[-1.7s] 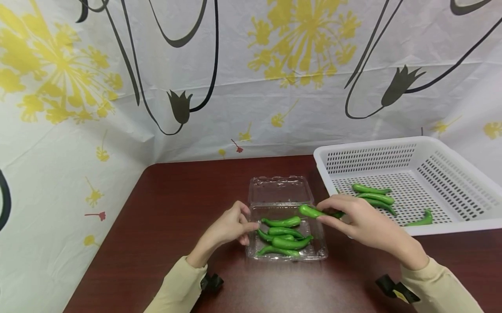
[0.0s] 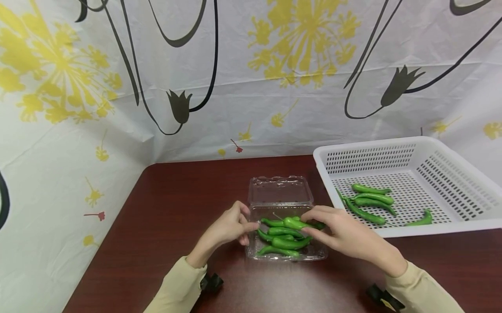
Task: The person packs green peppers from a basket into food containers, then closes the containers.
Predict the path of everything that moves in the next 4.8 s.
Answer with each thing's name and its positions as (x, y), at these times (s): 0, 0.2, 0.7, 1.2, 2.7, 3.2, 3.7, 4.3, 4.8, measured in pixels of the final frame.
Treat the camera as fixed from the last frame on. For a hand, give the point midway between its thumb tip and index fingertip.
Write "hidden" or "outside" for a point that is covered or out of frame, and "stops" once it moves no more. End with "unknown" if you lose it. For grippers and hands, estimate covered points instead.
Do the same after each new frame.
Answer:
green pepper: (300, 225) (300, 226) (296, 229) (293, 234) (284, 249) (283, 248) (284, 247) (283, 249) (282, 252)
right hand: (306, 228) (304, 229) (302, 231) (298, 236) (288, 250) (288, 249) (289, 246) (291, 249) (291, 251)

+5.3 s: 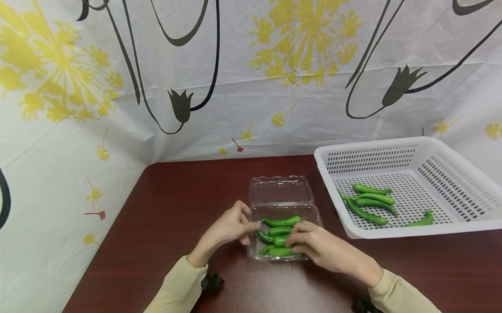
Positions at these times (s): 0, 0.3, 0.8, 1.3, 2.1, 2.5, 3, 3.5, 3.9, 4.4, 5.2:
right hand: (293, 250) (291, 252) (292, 254) (293, 255) (293, 250) (296, 243) (300, 236) (302, 232) (304, 230) (307, 225) (315, 217)

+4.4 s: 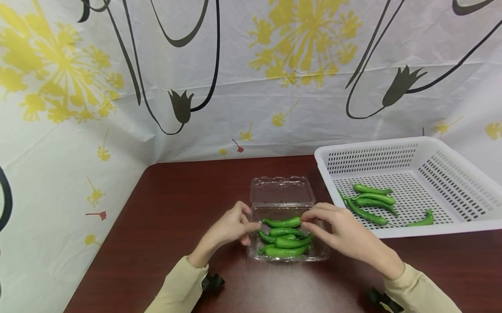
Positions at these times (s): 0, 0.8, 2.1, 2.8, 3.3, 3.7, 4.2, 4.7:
right hand: (308, 225) (315, 217) (330, 206) (336, 201) (343, 197) (347, 196) (353, 193) (358, 191)

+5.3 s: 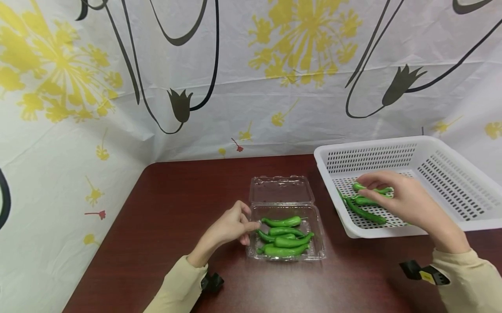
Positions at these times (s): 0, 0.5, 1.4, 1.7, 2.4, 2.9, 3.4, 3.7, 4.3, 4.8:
right hand: (363, 189) (367, 188) (370, 189) (370, 188) (370, 190) (373, 192) (374, 195) (375, 197) (375, 202) (375, 203)

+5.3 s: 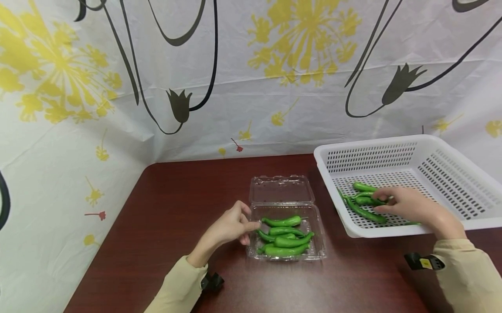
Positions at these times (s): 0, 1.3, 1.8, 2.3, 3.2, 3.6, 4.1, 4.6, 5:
green pepper: (373, 202) (373, 208) (373, 208) (374, 209) (376, 196) (379, 191) (382, 188) stops

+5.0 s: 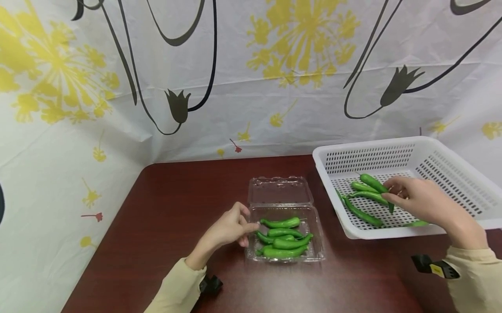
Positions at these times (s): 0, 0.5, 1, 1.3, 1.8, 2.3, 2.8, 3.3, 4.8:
green pepper: (380, 187) (378, 186) (374, 185) (372, 186) (367, 186) (361, 189) (351, 189) (345, 192) (329, 197)
right hand: (387, 194) (386, 193) (381, 193) (379, 194) (374, 195) (369, 197) (358, 197) (351, 198) (336, 201)

